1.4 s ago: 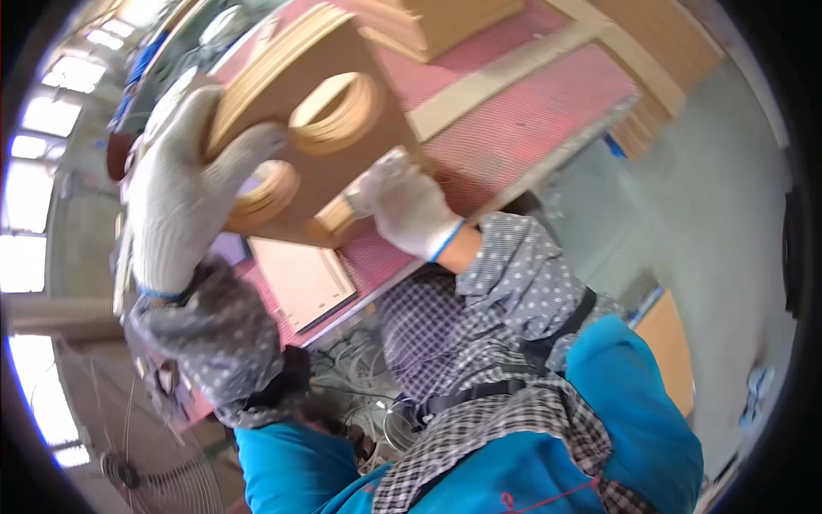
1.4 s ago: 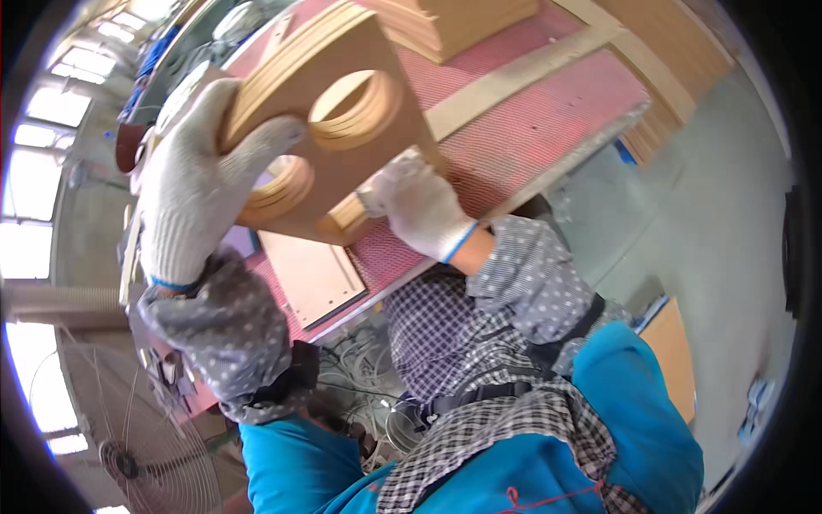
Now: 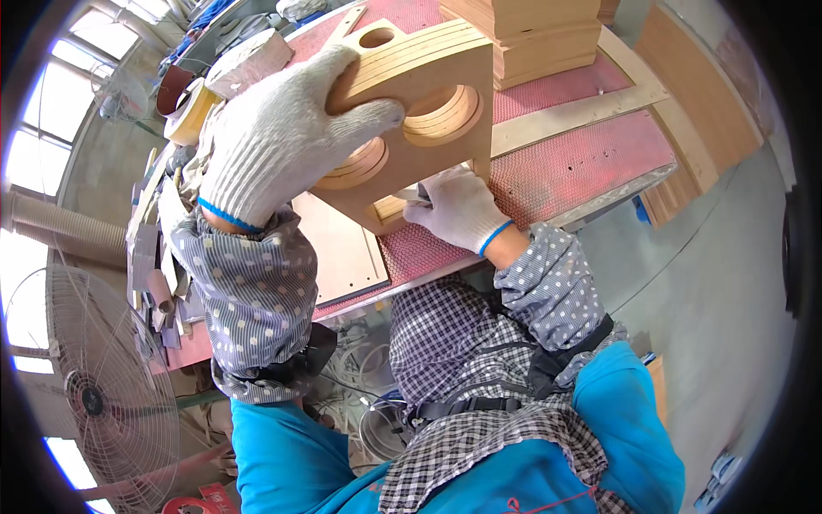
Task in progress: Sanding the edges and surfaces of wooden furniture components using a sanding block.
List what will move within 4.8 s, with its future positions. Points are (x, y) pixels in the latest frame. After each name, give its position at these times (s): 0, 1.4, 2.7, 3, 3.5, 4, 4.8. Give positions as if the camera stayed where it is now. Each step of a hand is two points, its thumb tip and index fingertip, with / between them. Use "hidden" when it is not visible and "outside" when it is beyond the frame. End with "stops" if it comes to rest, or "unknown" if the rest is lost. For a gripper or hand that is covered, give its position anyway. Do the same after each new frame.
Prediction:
stack of wooden panels with round holes and a slot: (398, 144) (414, 145) (411, 144) (412, 147) (417, 150) stops
sandpaper sanding block: (417, 194) (423, 212) (424, 209) (423, 209) (429, 204) (425, 189) (421, 188)
left hand: (385, 113)/(350, 74) (425, 98)/(390, 46) (414, 101)/(380, 50) (418, 99)/(382, 46) (427, 97)/(393, 39) (431, 94)/(391, 40) (429, 98)/(391, 48)
right hand: (413, 203)/(430, 195) (431, 227)/(429, 204) (432, 217)/(425, 179) (430, 221)/(427, 185) (433, 205)/(435, 189) (432, 204)/(434, 193) (439, 204)/(436, 195)

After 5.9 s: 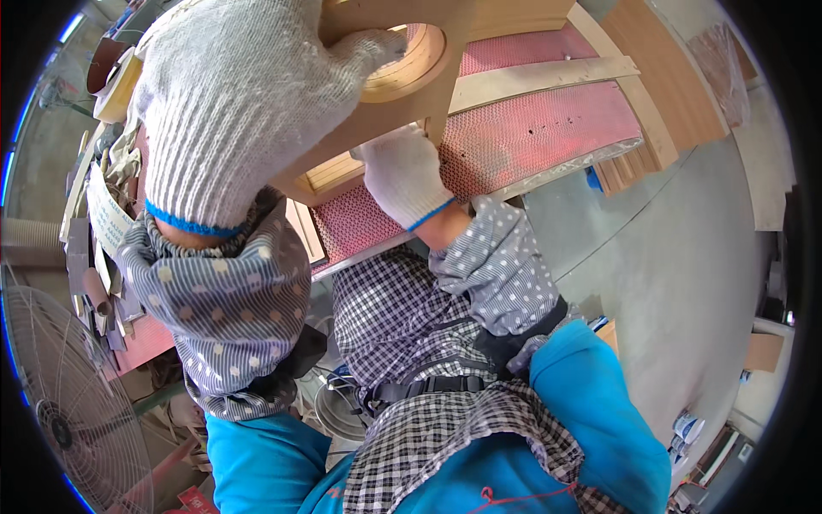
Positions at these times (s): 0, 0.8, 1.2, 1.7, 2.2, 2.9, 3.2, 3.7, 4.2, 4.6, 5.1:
stack of wooden panels with round holes and a slot: (352, 118) (348, 118) (316, 126) (356, 128) (354, 85) (352, 106) (348, 108) (348, 114) (350, 114) (353, 112) (347, 113)
sandpaper sanding block: (362, 152) (365, 162) (349, 172) (369, 172) (373, 168) (377, 163) (352, 190) (362, 190) (320, 181) (324, 177) (327, 184)
left hand: (402, 48)/outside (400, 52)/outside (403, 52)/outside (395, 62)/(342, 5) (363, 56)/outside (381, 42)/outside (389, 49)/(327, 14) (390, 48)/(334, 11) (404, 45)/outside (381, 40)/outside (365, 41)/outside
right hand: (379, 178)/(379, 159) (381, 184)/(380, 166) (383, 184)/(382, 168) (377, 179)/(370, 152) (372, 164)/(371, 155) (375, 182)/(368, 147) (358, 200)/(348, 167) (367, 207)/(355, 177) (327, 209)/(329, 186) stops

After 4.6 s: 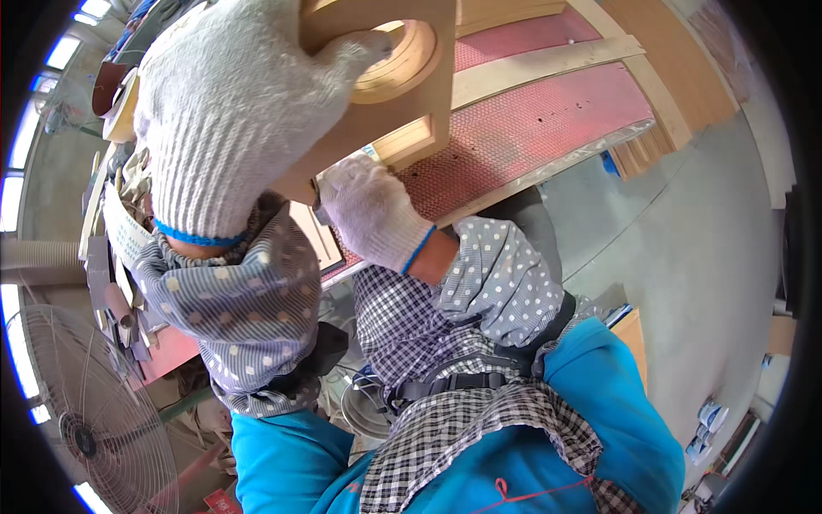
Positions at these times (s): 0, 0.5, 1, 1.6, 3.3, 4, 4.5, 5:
sandpaper sanding block: (337, 180) (340, 187) (367, 173) (376, 165) (386, 147) (366, 166) (340, 174) (344, 185)
left hand: (372, 43)/outside (356, 45)/outside (394, 43)/outside (392, 41)/outside (385, 43)/outside (364, 43)/(304, 5) (384, 46)/(325, 7) (370, 41)/(309, 10)
right hand: (341, 214)/(340, 188) (343, 211)/(338, 189) (381, 180)/(375, 164) (391, 179)/(384, 159) (391, 162)/(392, 151) (369, 185)/(362, 160) (364, 193)/(359, 175) (339, 215)/(337, 193)

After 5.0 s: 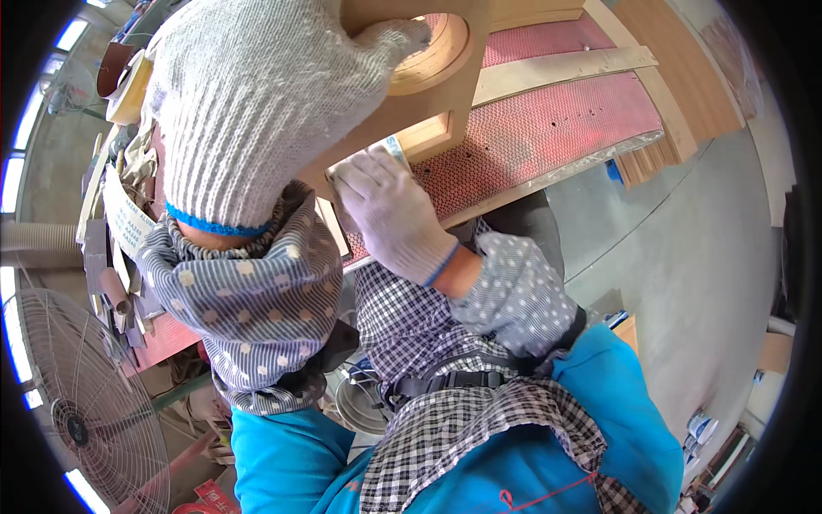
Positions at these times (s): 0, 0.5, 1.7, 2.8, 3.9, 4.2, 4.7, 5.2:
stack of wooden panels with round holes and a slot: (379, 109) (380, 106) (381, 108) (356, 106) (337, 106) (346, 104) (338, 107) (375, 118)
sandpaper sanding block: (357, 173) (350, 170) (373, 156) (376, 145) (370, 125) (383, 124) (358, 143) (356, 173)
left hand: (409, 30)/outside (428, 33)/outside (394, 24)/outside (352, 27)/outside (302, 21)/outside (308, 16)/outside (316, 23)/outside (431, 33)/outside
right hand: (350, 203)/(349, 181) (354, 208)/(343, 179) (391, 168)/(386, 151) (385, 156)/(389, 151) (364, 160)/(369, 135) (366, 152)/(369, 127) (354, 175)/(360, 161) (351, 209)/(341, 174)

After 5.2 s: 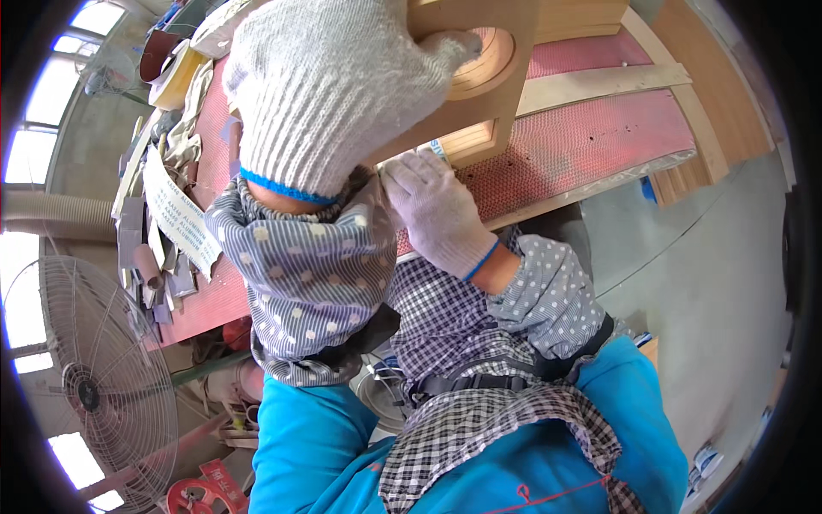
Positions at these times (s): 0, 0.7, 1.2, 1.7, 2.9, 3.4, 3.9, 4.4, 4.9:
sandpaper sanding block: (405, 170) (403, 175) (395, 168) (412, 181) (442, 159) (444, 133) (446, 146) (448, 142) (449, 136)
left hand: (481, 42)/outside (434, 37)/(386, 1) (481, 38)/outside (478, 47)/outside (452, 33)/outside (447, 34)/outside (485, 41)/outside stops
right hand: (397, 204)/(390, 169) (398, 202)/(395, 176) (399, 205)/(397, 176) (400, 210)/(398, 179) (438, 167)/(432, 147) (436, 158)/(440, 151) (445, 158)/(447, 147) (445, 153)/(449, 147) (436, 171)/(433, 156)

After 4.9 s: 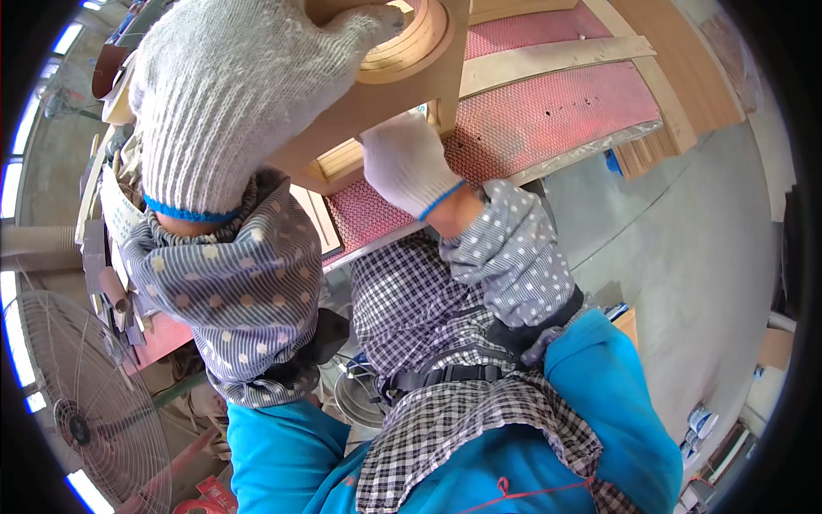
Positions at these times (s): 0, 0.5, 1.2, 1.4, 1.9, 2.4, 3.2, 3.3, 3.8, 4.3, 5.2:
stack of wooden panels with round holes and a slot: (353, 99) (354, 97) (350, 94) (350, 90) (358, 93) (346, 96) (347, 93) (350, 93) (350, 90) (328, 76) (312, 116)
sandpaper sanding block: (392, 126) (359, 169) (354, 178) (342, 162) (357, 179) (335, 158) (341, 163) (358, 183) (384, 139) (352, 145) (359, 155)
left hand: (415, 18)/outside (417, 17)/outside (407, 10)/outside (400, 11)/outside (426, 13)/outside (403, 5)/outside (404, 8)/outside (413, 0)/outside (391, 0)/outside (303, 22)/(228, 20) (305, 28)/(217, 34)
right hand: (381, 164)/(377, 149) (353, 195)/(346, 169) (341, 202)/(336, 175) (336, 201)/(333, 171) (350, 208)/(340, 176) (332, 194)/(330, 172) (343, 202)/(336, 170) (346, 205)/(341, 173) (382, 155)/(375, 133) (367, 176)/(341, 148) (385, 175)/(357, 155)

